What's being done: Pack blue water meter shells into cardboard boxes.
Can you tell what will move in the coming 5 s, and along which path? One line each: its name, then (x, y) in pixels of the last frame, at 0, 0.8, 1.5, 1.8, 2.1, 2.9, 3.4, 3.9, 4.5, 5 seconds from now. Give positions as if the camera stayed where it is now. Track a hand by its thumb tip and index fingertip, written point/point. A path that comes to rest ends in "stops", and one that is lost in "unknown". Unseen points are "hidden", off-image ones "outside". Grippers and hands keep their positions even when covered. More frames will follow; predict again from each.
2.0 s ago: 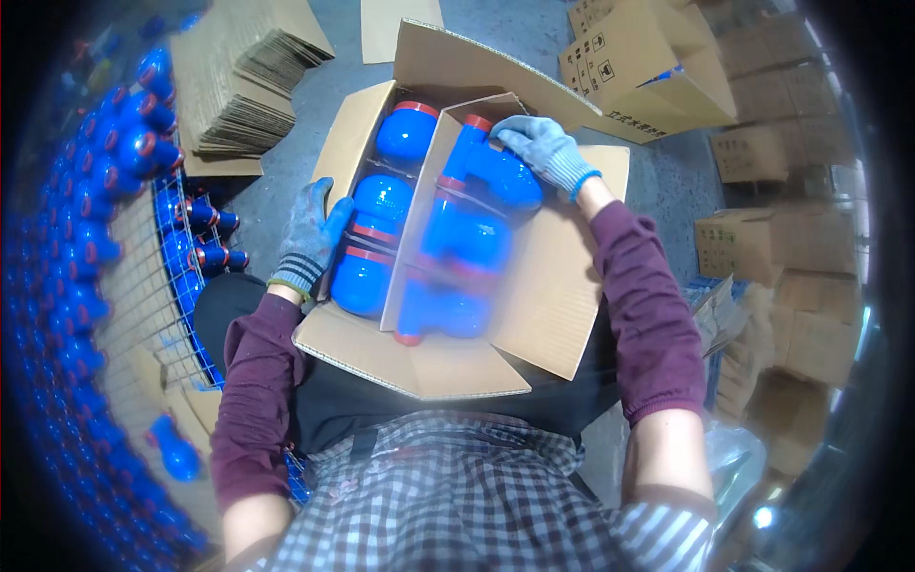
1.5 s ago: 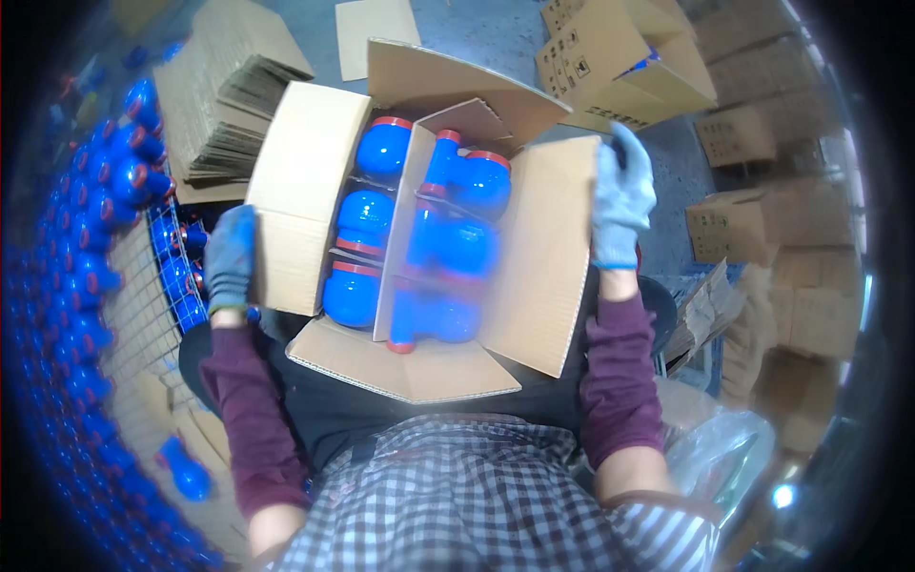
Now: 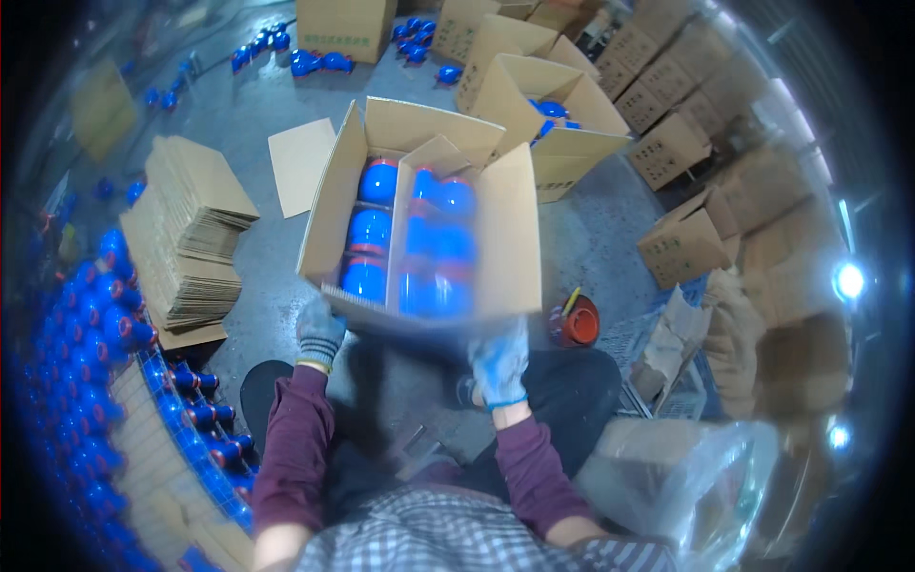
cardboard box filled with blue shells: (422, 222) (396, 100) stops
folding printed cardboard box: hidden hidden hidden hidden hidden outside outside outside hidden (222, 566)
left hand: (335, 316)/(324, 304) (307, 482)/(290, 469) (189, 435)/(186, 414) (291, 453)/(275, 426) outside outside outside unknown
right hand: (501, 325)/(491, 309) (553, 258)/(557, 235) (535, 419)/(539, 396) (549, 404)/(557, 378) (388, 335)/(373, 306) (327, 241)/(307, 256) (315, 278)/(310, 256) (304, 314)/(310, 288) (279, 321)/(264, 294) (328, 362)/(293, 350)

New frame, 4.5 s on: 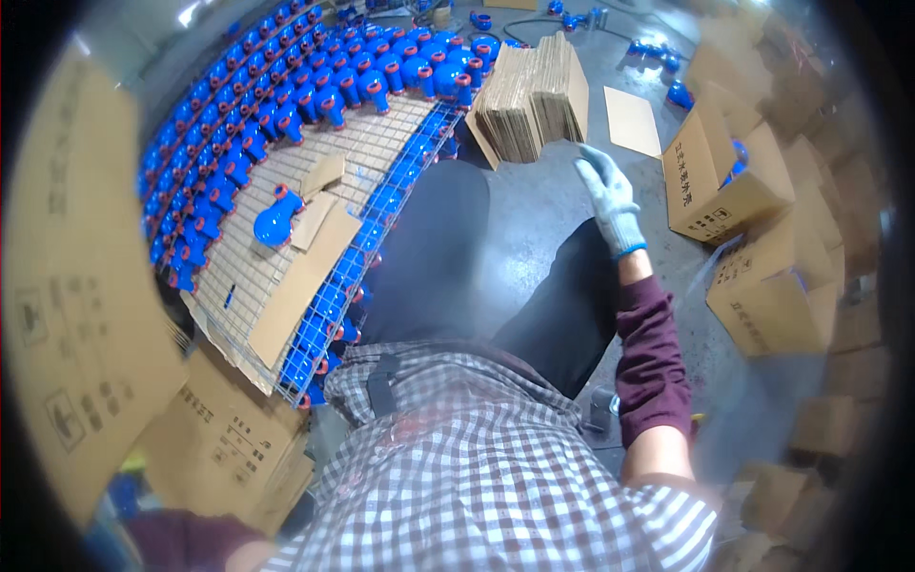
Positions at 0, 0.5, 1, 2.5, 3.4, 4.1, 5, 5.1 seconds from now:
folding printed cardboard box: (83, 286) (473, 111) (676, 140) (640, 139) (726, 139) (601, 86) (566, 8) (565, 4)
left hand: (87, 490)/(90, 477) (132, 199)/(144, 185) (481, 380)/(477, 380) (635, 101)/(636, 84) (496, 125)/(522, 78) (589, 190)/(600, 184) (566, 120)/(551, 109) (547, 112)/(530, 99)
right hand: (578, 166)/(579, 152) (587, 202)/(576, 177) (711, 234)/(717, 230) (627, 209)/(655, 189) (693, 138)/(708, 138) (570, 191)/(568, 182) (588, 69)/(589, 65) (595, 72)/(595, 68)

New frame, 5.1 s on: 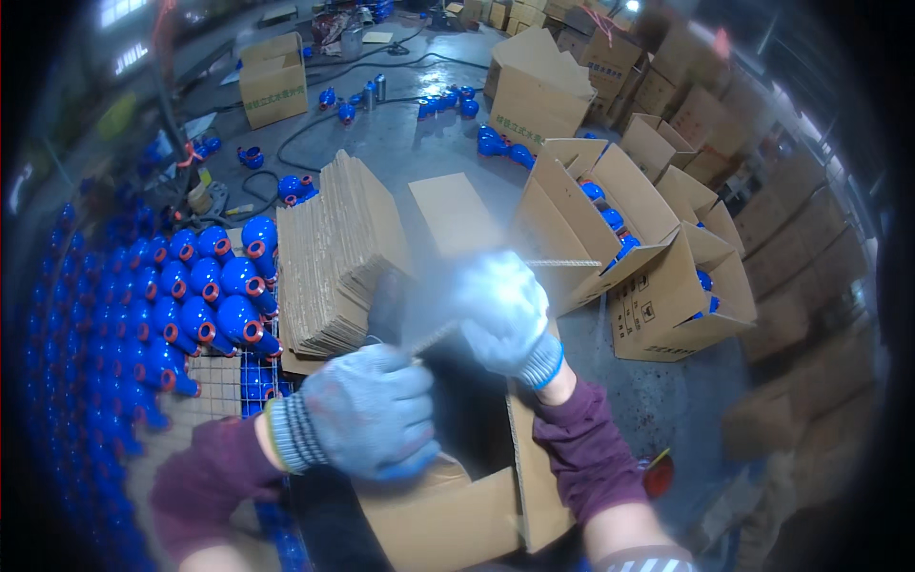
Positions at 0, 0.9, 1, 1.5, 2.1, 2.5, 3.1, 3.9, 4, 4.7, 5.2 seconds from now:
folding printed cardboard box: (455, 415) (482, 476) (475, 468) (483, 456) (517, 397) (488, 385) (459, 422) (468, 433) (473, 437) (466, 443) (471, 444)
left hand: (430, 440)/(398, 432) (443, 401)/(426, 392) (451, 399)/(439, 384) (406, 403)/(365, 355) (394, 366)/(427, 354) (352, 357)/(353, 357) (354, 408)/(357, 401) (396, 403)/(382, 366) (399, 414)/(387, 374) (388, 271)/(390, 261) (383, 263)/(377, 263)
right hand: (462, 318)/(462, 316) (546, 245)/(545, 202) (459, 352)/(461, 304) (615, 325)/(595, 309) (626, 389)/(605, 367) (596, 429)/(590, 412) (553, 415)/(549, 423) (528, 468)/(549, 431) (537, 447)/(559, 416) (533, 474)/(555, 446) (532, 474)/(553, 450)

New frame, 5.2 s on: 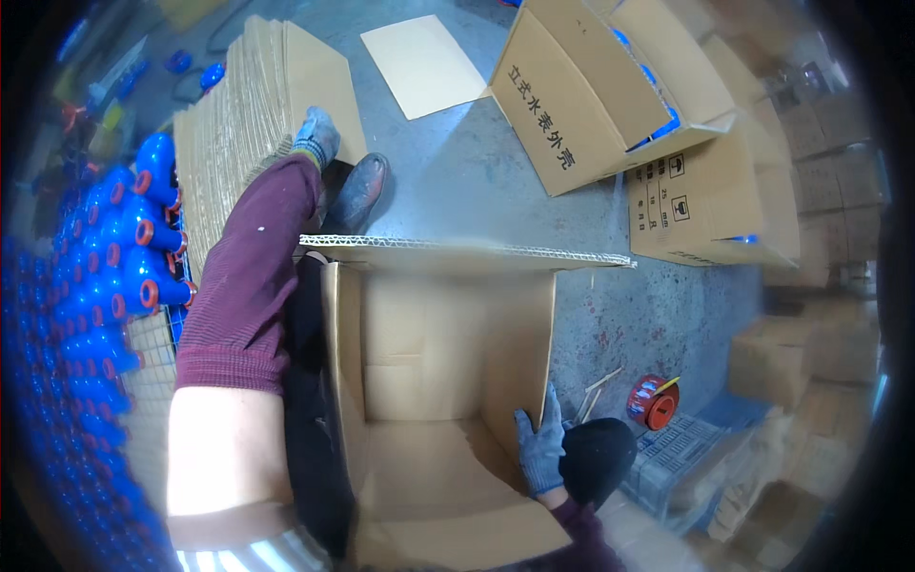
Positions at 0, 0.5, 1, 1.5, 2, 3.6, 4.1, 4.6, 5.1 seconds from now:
folding printed cardboard box: (440, 386) (437, 366) (447, 377) (442, 416) (442, 416) (442, 416) (442, 416) (442, 416) (444, 381)
flat cardboard liner sheet: (323, 89) (321, 37) (185, 209) (478, 567) (465, 543) (752, 231) (573, 238) (399, 498) (379, 526)
left hand: (327, 135)/(321, 137) (259, 70)/(263, 67) unknown
right hand: (521, 416)/(549, 386) (517, 404)/(548, 378) (507, 377)/(541, 349) (497, 464)/(531, 432) (536, 463)/(615, 416) (855, 204)/(834, 196) (765, 198)/(743, 167) (592, 458)/(590, 394) (480, 428)/(450, 401)

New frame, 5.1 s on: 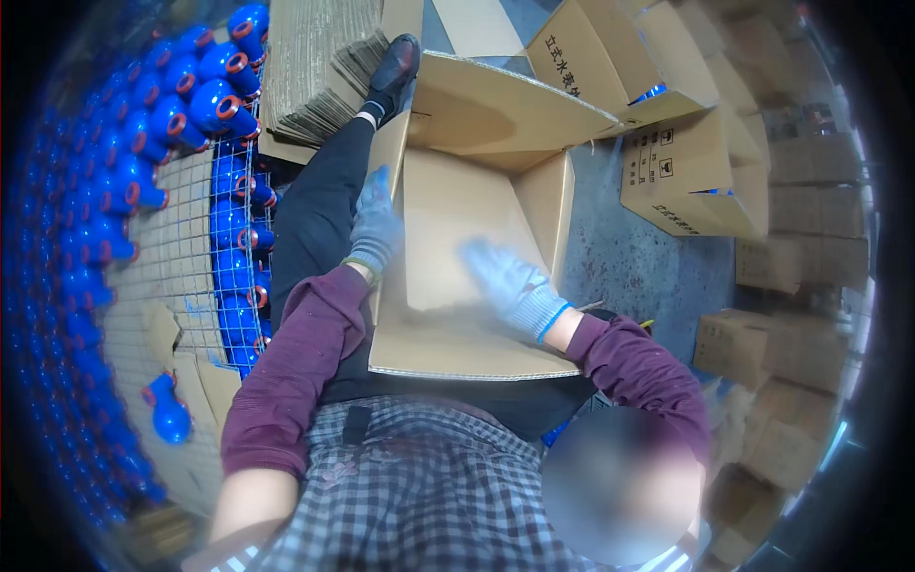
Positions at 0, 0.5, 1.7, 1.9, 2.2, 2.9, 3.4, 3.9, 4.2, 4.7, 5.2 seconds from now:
folding printed cardboard box: (472, 229) (471, 232) (468, 198) stops
flat cardboard liner sheet: (465, 229) (449, 225) (471, 229) (449, 208) stops
blue water meter shell: (167, 410) (167, 410) (169, 410) (160, 431) (147, 397) (429, 256) (420, 286) (423, 274) stops
small cardboard divider: (162, 332) (162, 332) (162, 332) (162, 332) (162, 332) (180, 324) (162, 343) (445, 158) (428, 245) (432, 253) (432, 253)
left hand: (389, 216)/(383, 168) (394, 235)/(381, 186) (159, 390)/(152, 405) (143, 426)/(145, 433) (148, 412)/(136, 393) (177, 320)/(155, 294) (145, 319)/(128, 302) (395, 144)/(377, 107) (384, 179)/(379, 159) (397, 176)/(389, 156) (287, 150)/(301, 132)
right hand: (494, 283)/(473, 250) (453, 296)/(431, 269) (452, 297)/(456, 293) (456, 270)/(457, 267) (394, 201)/(379, 195) (431, 230)/(422, 222) (412, 264)/(414, 261) (442, 195)/(446, 185) (451, 263)/(445, 248) (488, 245)/(486, 217) (555, 433)/(554, 438)

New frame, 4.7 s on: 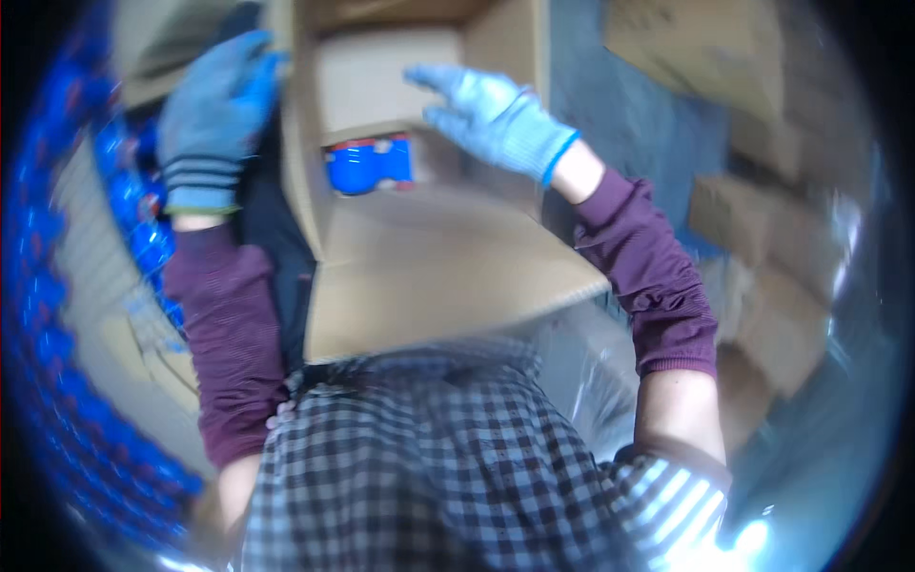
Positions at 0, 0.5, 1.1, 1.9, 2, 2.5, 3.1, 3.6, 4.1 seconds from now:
blue water meter shell: hidden (536, 285) (523, 288) (609, 287) (610, 273) (592, 201) (530, 201) (512, 250) (489, 272)
left hand: (275, 61)/(259, 40) (138, 99)/(149, 68) (105, 270)/(101, 183) (606, 253)/(617, 238) (597, 239)/(601, 216) (534, 211)/(551, 190) (434, 278)/(448, 239) (353, 237)/(439, 171) (378, 333)/(377, 333)
right hand: (432, 113)/(422, 75) (548, 302)/(547, 305) (524, 309)/(517, 312) (624, 314)/(617, 304) (641, 302)/(637, 289) (601, 245)/(656, 202) (591, 273)/(552, 154) (697, 309)/(748, 200) (537, 302)/(533, 250)

